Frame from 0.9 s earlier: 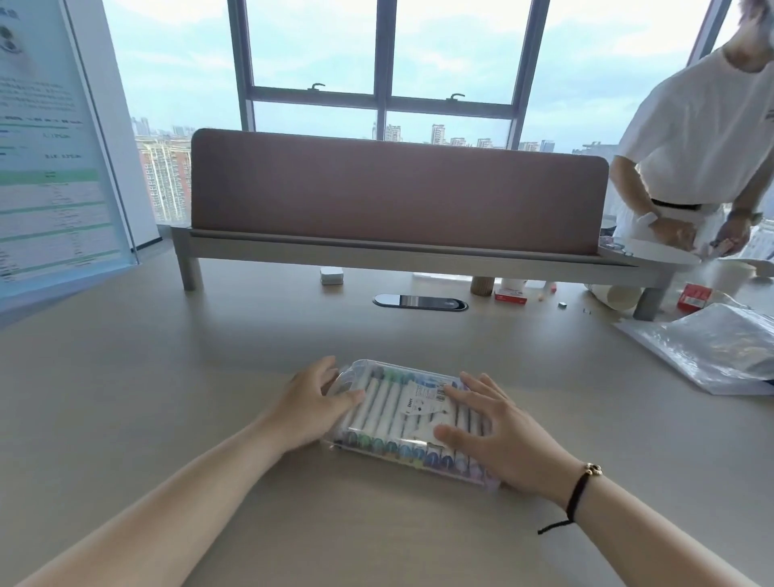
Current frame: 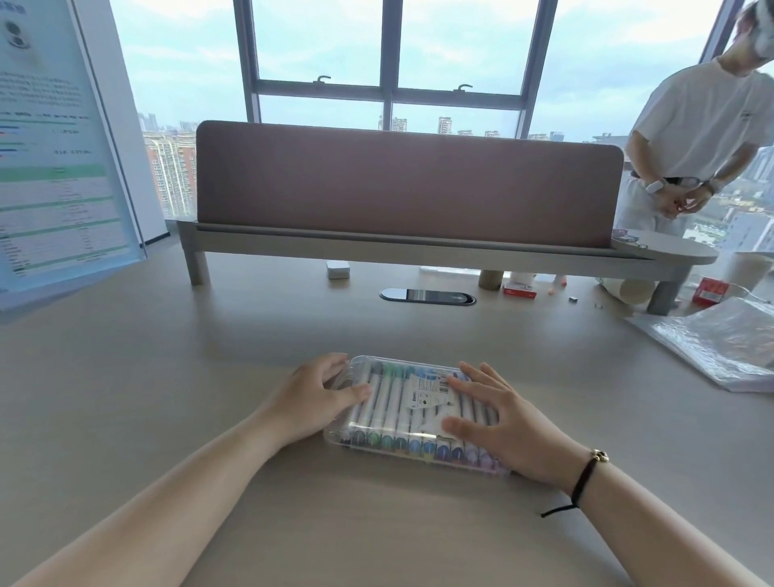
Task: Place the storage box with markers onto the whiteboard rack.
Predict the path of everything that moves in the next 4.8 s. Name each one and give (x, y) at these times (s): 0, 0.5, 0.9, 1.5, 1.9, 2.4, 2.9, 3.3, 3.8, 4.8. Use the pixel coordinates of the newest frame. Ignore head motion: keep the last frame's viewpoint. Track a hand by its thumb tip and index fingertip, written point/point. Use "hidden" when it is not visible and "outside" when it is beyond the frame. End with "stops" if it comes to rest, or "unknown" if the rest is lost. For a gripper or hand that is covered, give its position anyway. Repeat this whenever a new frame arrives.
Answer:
clear plastic box of markers: (418, 411) (418, 411) (420, 412) (419, 387) (417, 385) (415, 382) (410, 383) (409, 385) (267, 488) hidden
left hand: (373, 388)/(347, 349) (360, 381)/(336, 389) (379, 402)/(316, 363) (361, 390)/(333, 379) (359, 383)/(343, 396) (364, 379)/(339, 400) (355, 389)/(358, 378) (362, 388)/(349, 396) (186, 519)/(184, 512) unknown
right hand: (442, 423)/(443, 372) (443, 422)/(446, 374) (452, 403)/(470, 362) (460, 417)/(479, 376) (452, 425)/(474, 379) (451, 421)/(469, 373) (456, 418)/(470, 359) (453, 418)/(455, 380) (325, 525)/(344, 491) unknown

